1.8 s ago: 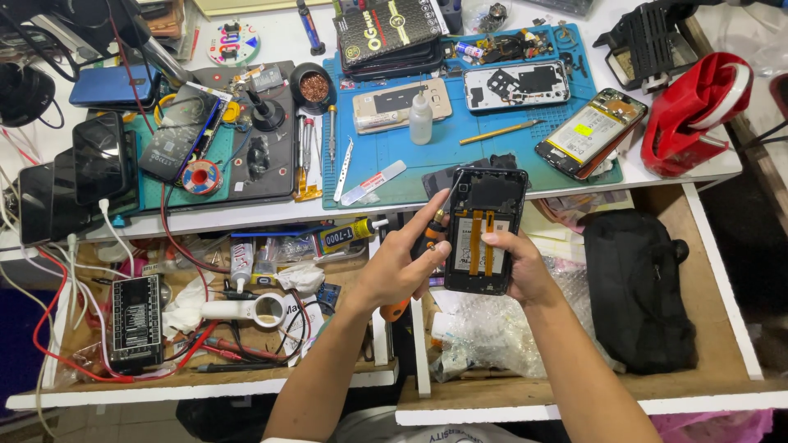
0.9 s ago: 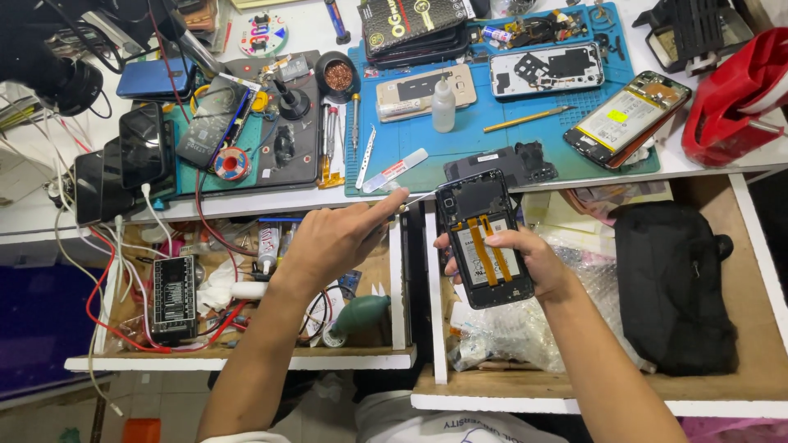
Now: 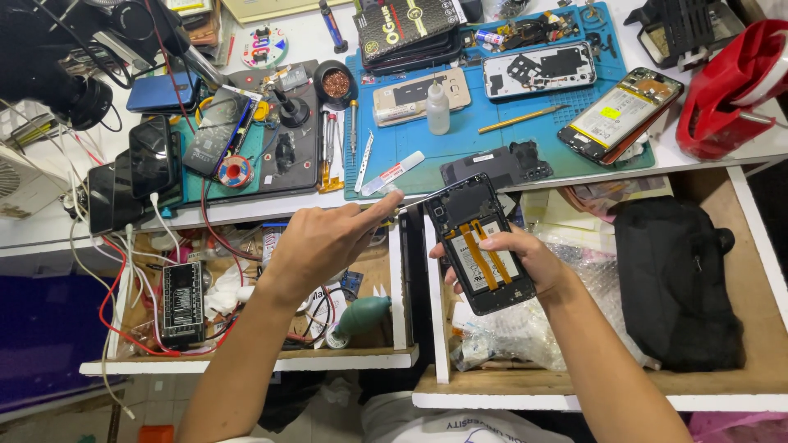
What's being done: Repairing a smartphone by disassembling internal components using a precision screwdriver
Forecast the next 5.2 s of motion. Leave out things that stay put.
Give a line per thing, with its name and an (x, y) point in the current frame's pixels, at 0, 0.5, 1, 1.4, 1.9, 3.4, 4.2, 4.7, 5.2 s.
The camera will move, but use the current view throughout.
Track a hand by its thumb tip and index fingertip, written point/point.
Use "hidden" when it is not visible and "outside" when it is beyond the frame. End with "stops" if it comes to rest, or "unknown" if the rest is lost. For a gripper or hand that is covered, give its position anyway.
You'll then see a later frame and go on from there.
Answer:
black smartphone with exposed battery and two orange ribbon cables: (479, 244) (477, 249) (481, 246) (475, 253) (476, 259) (476, 266) (482, 240) (534, 198) (547, 194)
orange and black electric rotary tool: (352, 231) (356, 232) (358, 233) (351, 232) (351, 229) (353, 231) (346, 221) (371, 204) (385, 225)
left hand: (364, 224)/(401, 192) (364, 229)/(396, 189) (369, 229)/(407, 194) (367, 233)/(405, 198) (361, 229)/(400, 197) (366, 228)/(405, 201) (364, 244)/(351, 195) (360, 209)/(363, 171) (403, 284)/(361, 197)
right hand: (480, 247)/(441, 234) (478, 250)/(438, 239) (481, 251)/(440, 238) (478, 255)/(437, 245) (475, 264)/(432, 253) (477, 271)/(429, 267) (482, 237)/(442, 223) (539, 200)/(498, 167) (549, 198)/(518, 162)

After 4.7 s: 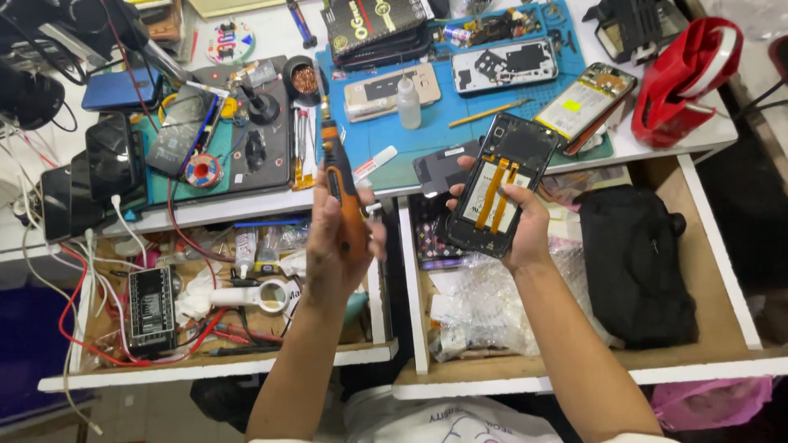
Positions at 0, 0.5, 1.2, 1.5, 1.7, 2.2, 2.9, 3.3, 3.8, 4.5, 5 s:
black smartphone with exposed battery and two orange ribbon cables: (502, 186) (514, 182) (489, 199) (467, 223) (465, 232) (462, 238) (461, 250) (458, 260) (459, 264) (444, 281) (444, 272)
orange and black electric rotary tool: (343, 197) (358, 216) (361, 235) (351, 234) (326, 227) (318, 225) (322, 225) (325, 225) (322, 221) (395, 213) (391, 207)
left hand: (332, 201)/(334, 164) (377, 274)/(333, 190) (359, 236)/(373, 212) (375, 232)/(392, 185) (341, 220)/(372, 186) (335, 221)/(366, 185) (338, 219)/(372, 191) (340, 222)/(375, 199) (337, 219)/(373, 193) (422, 246)/(417, 223) (408, 242)/(410, 217)
right hand: (507, 188)/(467, 157) (516, 186)/(486, 152) (497, 206)/(445, 183) (475, 219)/(432, 212) (469, 228)/(429, 221) (464, 234)/(420, 228) (461, 248)/(416, 250) (455, 257)/(410, 263) (454, 264)/(414, 271) (438, 284)/(403, 266) (505, 195)/(424, 255)

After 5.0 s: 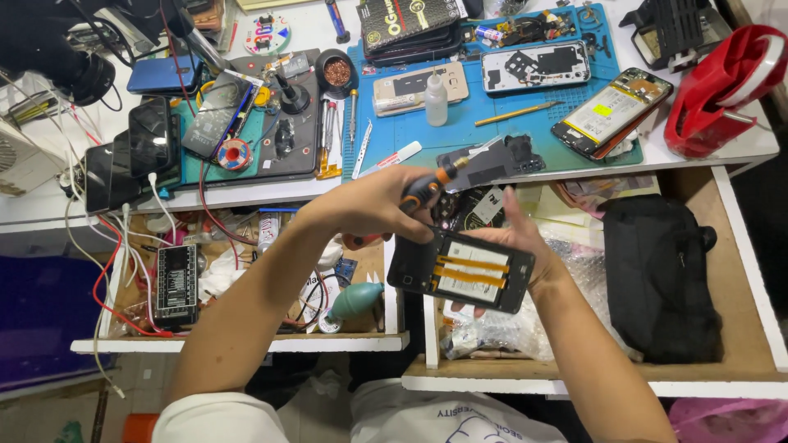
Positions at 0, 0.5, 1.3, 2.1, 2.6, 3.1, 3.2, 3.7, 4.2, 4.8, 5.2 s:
black smartphone with exposed battery and two orange ribbon cables: (461, 268) (501, 196) (550, 181) (541, 181) (538, 184) (542, 184) (543, 186) (542, 189) (545, 186) (537, 189) (546, 190)
orange and black electric rotary tool: (412, 201) (412, 200) (413, 253) (411, 250) (410, 243) (423, 253) (425, 253) (434, 256) (410, 255) (426, 255) (425, 255)
left hand: (427, 236)/(431, 212) (456, 206)/(433, 192) (434, 259)/(441, 216) (431, 255)/(441, 215) (424, 247)/(430, 206) (442, 254)/(446, 216) (442, 251)/(446, 215) (452, 249)/(453, 213) (427, 246)/(427, 211) (442, 247)/(446, 212) (442, 252)/(442, 217)
right hand: (527, 197)/(442, 250) (507, 186)/(463, 168) (540, 179)/(554, 140) (532, 181)/(541, 140) (525, 184)/(535, 144) (529, 185)/(546, 144) (528, 184)/(545, 145) (526, 186)/(544, 148) (531, 184)/(547, 146) (520, 189)/(538, 149) (527, 189)/(547, 149)

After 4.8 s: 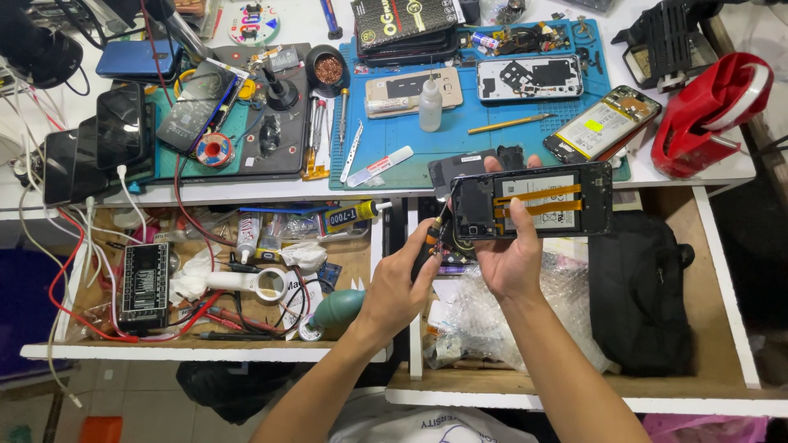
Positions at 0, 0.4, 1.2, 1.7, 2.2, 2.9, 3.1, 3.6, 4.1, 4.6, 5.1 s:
black smartphone with exposed battery and two orange ribbon cables: (532, 202) (541, 204) (534, 207) (529, 204) (536, 199) (536, 202) (535, 201) (533, 199) (531, 199) (521, 203) (512, 204)
orange and black electric rotary tool: (416, 266) (415, 266) (431, 274) (421, 271) (348, 255) (370, 257) (372, 257) (388, 272) (398, 277) (368, 264) (373, 261)
left hand: (434, 258)/(438, 221) (434, 263)/(434, 226) (447, 266)/(448, 232) (436, 265)/(438, 231) (315, 229)/(355, 209) (386, 311)/(332, 216) (384, 309)/(335, 215) (393, 272)/(394, 227) (415, 287)/(412, 242) (378, 273)/(396, 235) (384, 267)/(403, 230)
right hand: (516, 202)/(533, 161) (522, 202)/(543, 161) (514, 206)/(536, 166) (512, 205)/(531, 165) (526, 196)/(538, 157) (522, 198)/(535, 158) (520, 199)/(533, 158) (521, 200)/(531, 158) (518, 201)/(524, 157) (513, 206)/(491, 169) (501, 209)/(495, 166)

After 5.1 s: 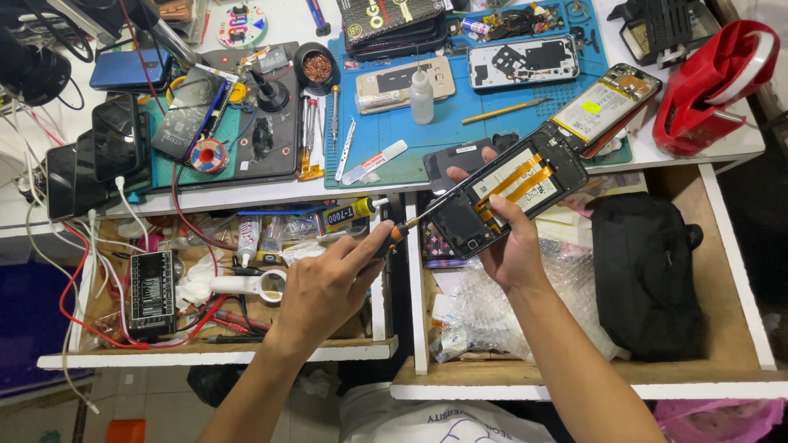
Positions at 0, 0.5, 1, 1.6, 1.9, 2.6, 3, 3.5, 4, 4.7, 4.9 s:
black smartphone with exposed battery and two orange ribbon cables: (505, 193) (508, 192) (498, 196) (489, 201) (485, 202) (468, 216) (466, 216) (463, 219) (490, 197) stops
orange and black electric rotary tool: (366, 258) (358, 259) (362, 261) (358, 260) (348, 267) (347, 254) (352, 247) (358, 235) (363, 263) (367, 259) (338, 252)
left hand: (378, 264)/(394, 226) (371, 270)/(382, 226) (376, 270)/(388, 231) (372, 268)/(386, 231) (353, 273)/(376, 240) (358, 256)/(379, 224) (363, 250)/(384, 217) (367, 239)/(386, 205) (378, 268)/(392, 229) (378, 267)/(392, 227) (354, 264)/(341, 217)
right hand: (493, 199)/(486, 154) (496, 197)/(489, 152) (485, 205)/(475, 160) (476, 214)/(459, 168) (474, 219)/(454, 173) (452, 236)/(430, 194) (451, 234)/(429, 192) (445, 235)/(423, 196) (473, 210)/(461, 166) (470, 211)/(459, 169) (476, 207)/(466, 166)

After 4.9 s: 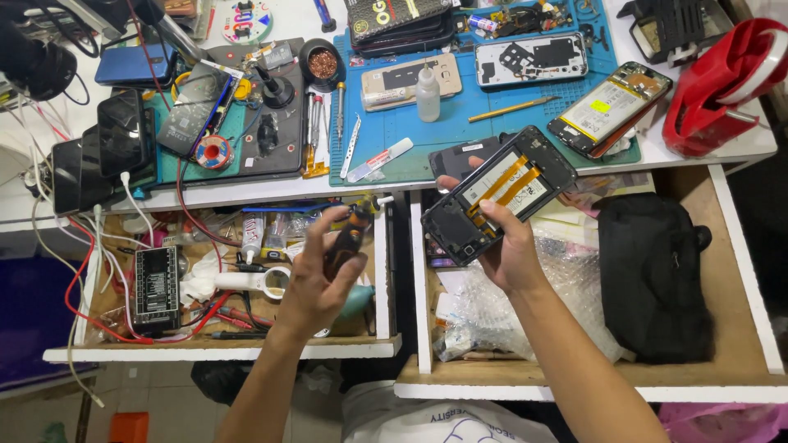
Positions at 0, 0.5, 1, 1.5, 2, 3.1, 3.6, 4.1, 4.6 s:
black smartphone with exposed battery and two orange ribbon cables: (499, 196) (509, 186) (503, 189) (495, 200) (493, 201) (487, 204) stops
orange and black electric rotary tool: (342, 250) (294, 264) (286, 279) (321, 302) (371, 302) (377, 290) (378, 289) (376, 294) (378, 288)
left hand: (359, 262)/(346, 215) (305, 305)/(279, 237) (305, 329)/(263, 258) (342, 290)/(323, 232) (399, 299)/(407, 239) (403, 282)/(410, 229) (408, 276)/(417, 226) (400, 288)/(410, 242) (409, 276)/(415, 231)
right hand: (482, 205)/(472, 164) (496, 191)/(492, 153) (487, 196)/(486, 158) (482, 215)/(471, 171) (481, 214)/(462, 172) (472, 218)/(452, 177) (468, 223)/(446, 181) stops

